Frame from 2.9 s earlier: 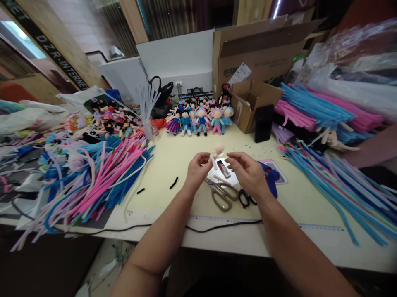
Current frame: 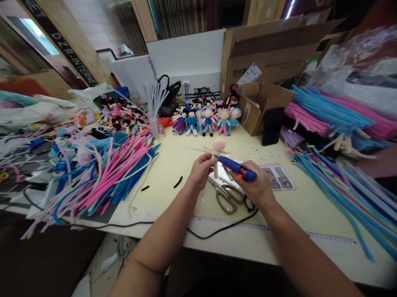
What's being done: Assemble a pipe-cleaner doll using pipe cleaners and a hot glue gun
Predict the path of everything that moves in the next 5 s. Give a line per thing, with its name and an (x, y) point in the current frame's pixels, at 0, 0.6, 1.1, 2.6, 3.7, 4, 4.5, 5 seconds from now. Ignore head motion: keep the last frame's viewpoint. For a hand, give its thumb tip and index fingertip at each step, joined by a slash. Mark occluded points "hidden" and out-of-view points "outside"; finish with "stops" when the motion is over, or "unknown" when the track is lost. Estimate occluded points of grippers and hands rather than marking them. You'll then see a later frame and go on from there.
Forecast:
peach pipe-cleaner doll with white wrap: (216, 153) (217, 153) (217, 154) (215, 153) (211, 150) (218, 155) (227, 164) (223, 164)
blue hot glue gun: (238, 168) (239, 167) (240, 167) (243, 167) (248, 165) (272, 172) (277, 181) (277, 181)
left hand: (217, 160)/(216, 159) (217, 160)/(216, 158) (218, 160)/(217, 159) (216, 159)/(216, 158) (212, 158)/(210, 157) (218, 160)/(215, 159) (228, 167)/(227, 166) (221, 166)/(224, 163)
right hand: (230, 172)/(237, 174) (231, 171)/(238, 174) (232, 171)/(242, 176) (234, 170)/(246, 176) (241, 168)/(252, 175) (262, 175)/(267, 177) (235, 169)/(228, 158) (228, 173)/(223, 167)

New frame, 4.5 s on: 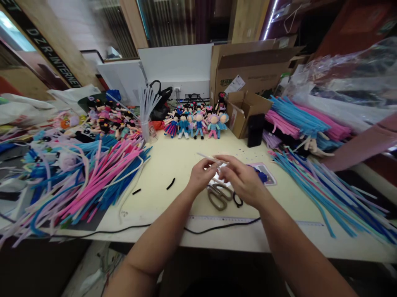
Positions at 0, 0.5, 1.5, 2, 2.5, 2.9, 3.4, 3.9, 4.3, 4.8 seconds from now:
left hand: (219, 166)/(217, 166) (212, 166)/(215, 163) stops
right hand: (224, 167)/(218, 157) (218, 171)/(214, 166) (221, 165)/(224, 167) (222, 163)/(226, 166) (222, 163)/(227, 167) (221, 163)/(226, 167) (220, 164)/(224, 167) (218, 164)/(220, 164) (218, 163)/(221, 166) (220, 163)/(225, 162)

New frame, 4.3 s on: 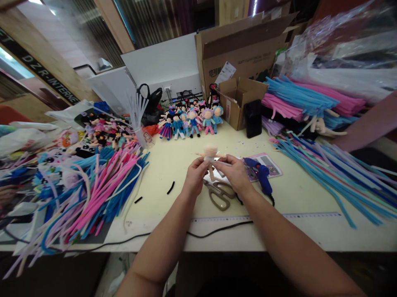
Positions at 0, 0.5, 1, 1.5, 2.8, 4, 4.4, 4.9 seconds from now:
peach pipe-cleaner doll with white wrap: (209, 159) (209, 160) (211, 161) (213, 160) (211, 160) (214, 155) (209, 155) (202, 154)
left hand: (210, 161)/(208, 161) (210, 162)/(208, 162) (212, 163)/(210, 161) (212, 166)/(213, 161) (210, 164)/(210, 163) (211, 164)/(212, 155) (213, 163)/(210, 155) (203, 159)/(201, 156)
right hand: (213, 163)/(217, 164) (215, 162)/(221, 160) (212, 162)/(211, 160) (215, 161)/(214, 160) (212, 162)/(211, 162) (213, 160)/(219, 158) (215, 164)/(210, 157) (298, 165)/(298, 151)

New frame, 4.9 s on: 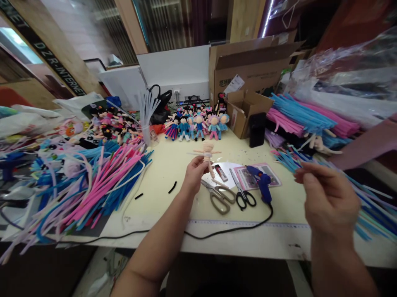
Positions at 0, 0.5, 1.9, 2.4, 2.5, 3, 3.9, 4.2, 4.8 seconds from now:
blue hot glue gun: (262, 178) (261, 179) (228, 170) stops
right hand: (300, 175)/(300, 163) (253, 184)/(260, 180) (220, 174)/(226, 174) (221, 173)/(228, 175) (221, 173)/(228, 175) (221, 172)/(229, 175) stops

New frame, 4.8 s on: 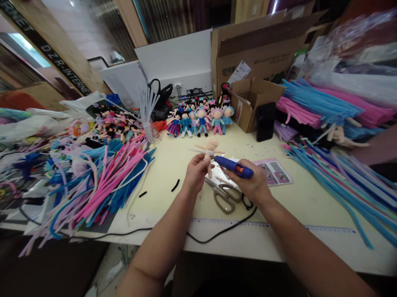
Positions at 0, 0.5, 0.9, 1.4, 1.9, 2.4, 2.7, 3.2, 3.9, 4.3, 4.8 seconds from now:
peach pipe-cleaner doll with white wrap: (210, 153) (209, 153) (209, 153) (207, 153) (216, 157) (220, 159) (216, 159) (214, 156) stops
blue hot glue gun: (234, 167) (235, 166) (235, 166) (246, 165) (274, 176) stops
left hand: (211, 159)/(207, 157) (210, 159)/(207, 157) (210, 159)/(208, 156) (209, 158)/(204, 157) (217, 162)/(213, 161) (217, 166)/(217, 163) (217, 164)/(214, 159) (215, 162)/(211, 155) (215, 161)/(213, 156) stops
right hand: (226, 170)/(237, 175) (227, 170)/(237, 174) (227, 169)/(237, 174) (238, 169)/(249, 174) (270, 174)/(276, 163) (211, 168)/(205, 168) (217, 170)/(215, 162) (222, 164)/(221, 167) (221, 160)/(222, 164) stops

